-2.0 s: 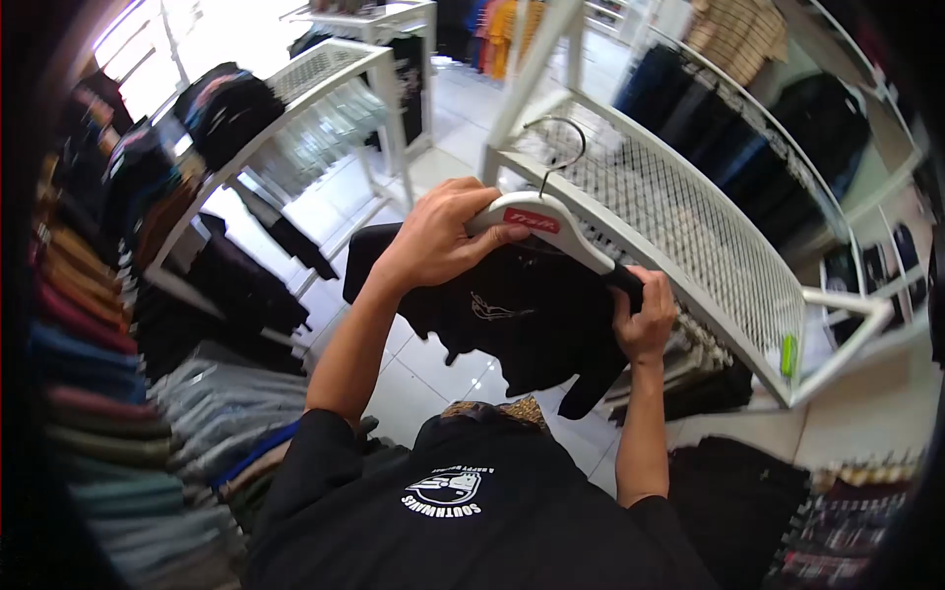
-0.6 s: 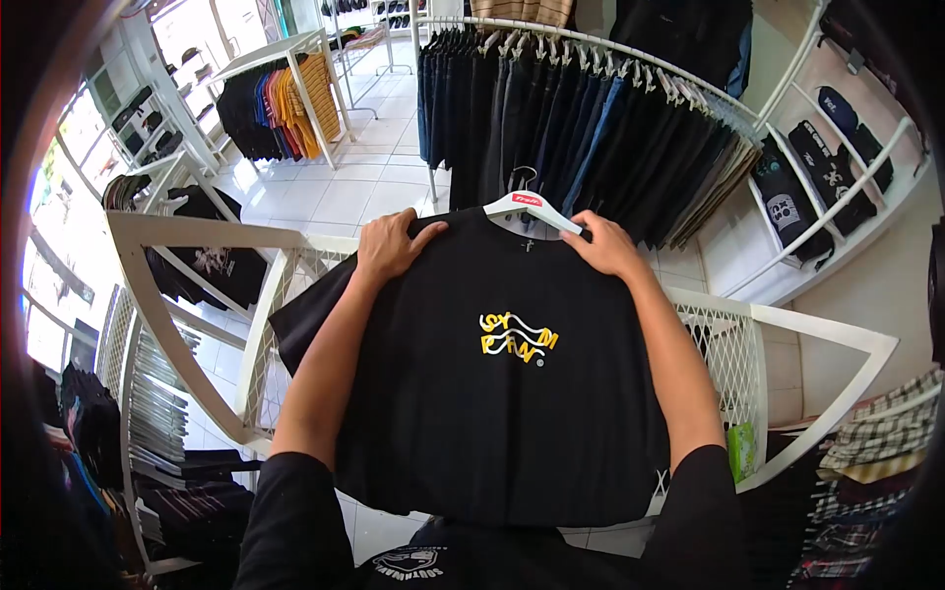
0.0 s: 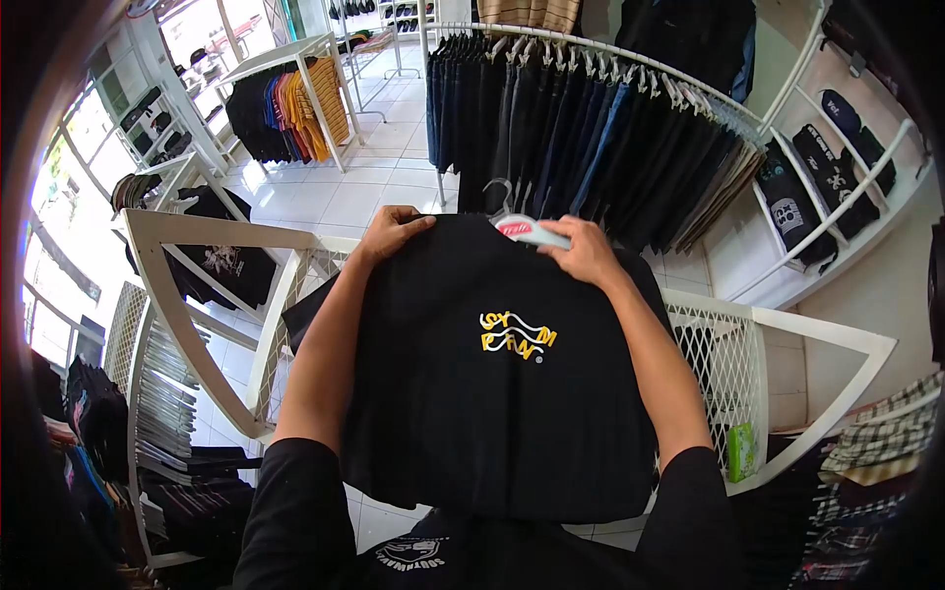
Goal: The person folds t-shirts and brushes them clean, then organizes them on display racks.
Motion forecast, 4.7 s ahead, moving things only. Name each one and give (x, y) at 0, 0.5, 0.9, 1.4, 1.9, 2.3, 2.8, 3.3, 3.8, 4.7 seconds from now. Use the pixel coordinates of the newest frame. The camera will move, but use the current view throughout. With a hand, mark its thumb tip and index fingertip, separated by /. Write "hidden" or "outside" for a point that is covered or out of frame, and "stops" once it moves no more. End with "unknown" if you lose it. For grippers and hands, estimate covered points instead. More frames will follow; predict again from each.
black t-shirt with yellow and white logo: (499, 366) (502, 366) (496, 365) (501, 361) (497, 361) (506, 360) (502, 372) (490, 382) (502, 374) (494, 422)
white hanger with red label: (517, 230) (520, 252) hidden hidden hidden hidden hidden hidden hidden hidden
left hand: (432, 219)/(426, 233) (429, 217)/(421, 222) (427, 215)/(420, 220) (423, 208)/(418, 217) (421, 208)/(416, 215) (421, 207)/(412, 215) (449, 287)/(436, 263) (446, 506)/(438, 503) (462, 561)/(455, 553) (412, 587)/(420, 582)
right hand: (543, 251)/(542, 224) (579, 236)/(577, 234) (487, 223)/(489, 211) (497, 223)/(494, 211) (476, 237)/(477, 252) (577, 254)/(589, 253) (633, 283)/(639, 283) (581, 383)/(591, 363) (486, 517)/(506, 511) outside

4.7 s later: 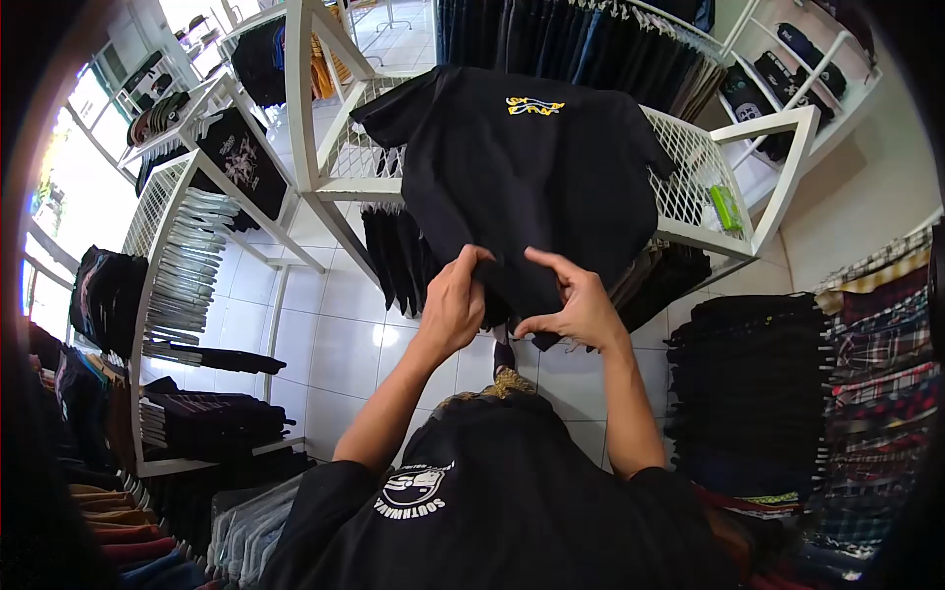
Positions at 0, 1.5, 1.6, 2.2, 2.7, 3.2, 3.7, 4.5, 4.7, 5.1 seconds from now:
black t-shirt with yellow and white logo: (524, 184) (517, 171) (515, 171) (530, 161) (536, 150) stops
white hanger with red label: hidden (528, 176) (533, 177) (547, 191) (476, 197) (292, 290) (209, 380) (158, 364) (162, 363) (165, 366)
left hand: (472, 280)/(483, 261) (491, 174)/(499, 160) (493, 172)/(499, 158) (459, 148)/(479, 148) (484, 229)/(483, 229) (270, 323)/(279, 317) (228, 388)/(214, 381) (163, 378)/(171, 370) (164, 376)/(171, 367) (173, 380)/(182, 371)
right hand: (518, 324)/(528, 256) (519, 181)/(538, 174) (528, 191)/(545, 179) (589, 304)/(595, 294) (459, 336)/(482, 311) (464, 239)/(455, 231) (267, 365)/(266, 364) (171, 367)/(171, 363) (176, 366)/(176, 361) (182, 373)/(183, 365)

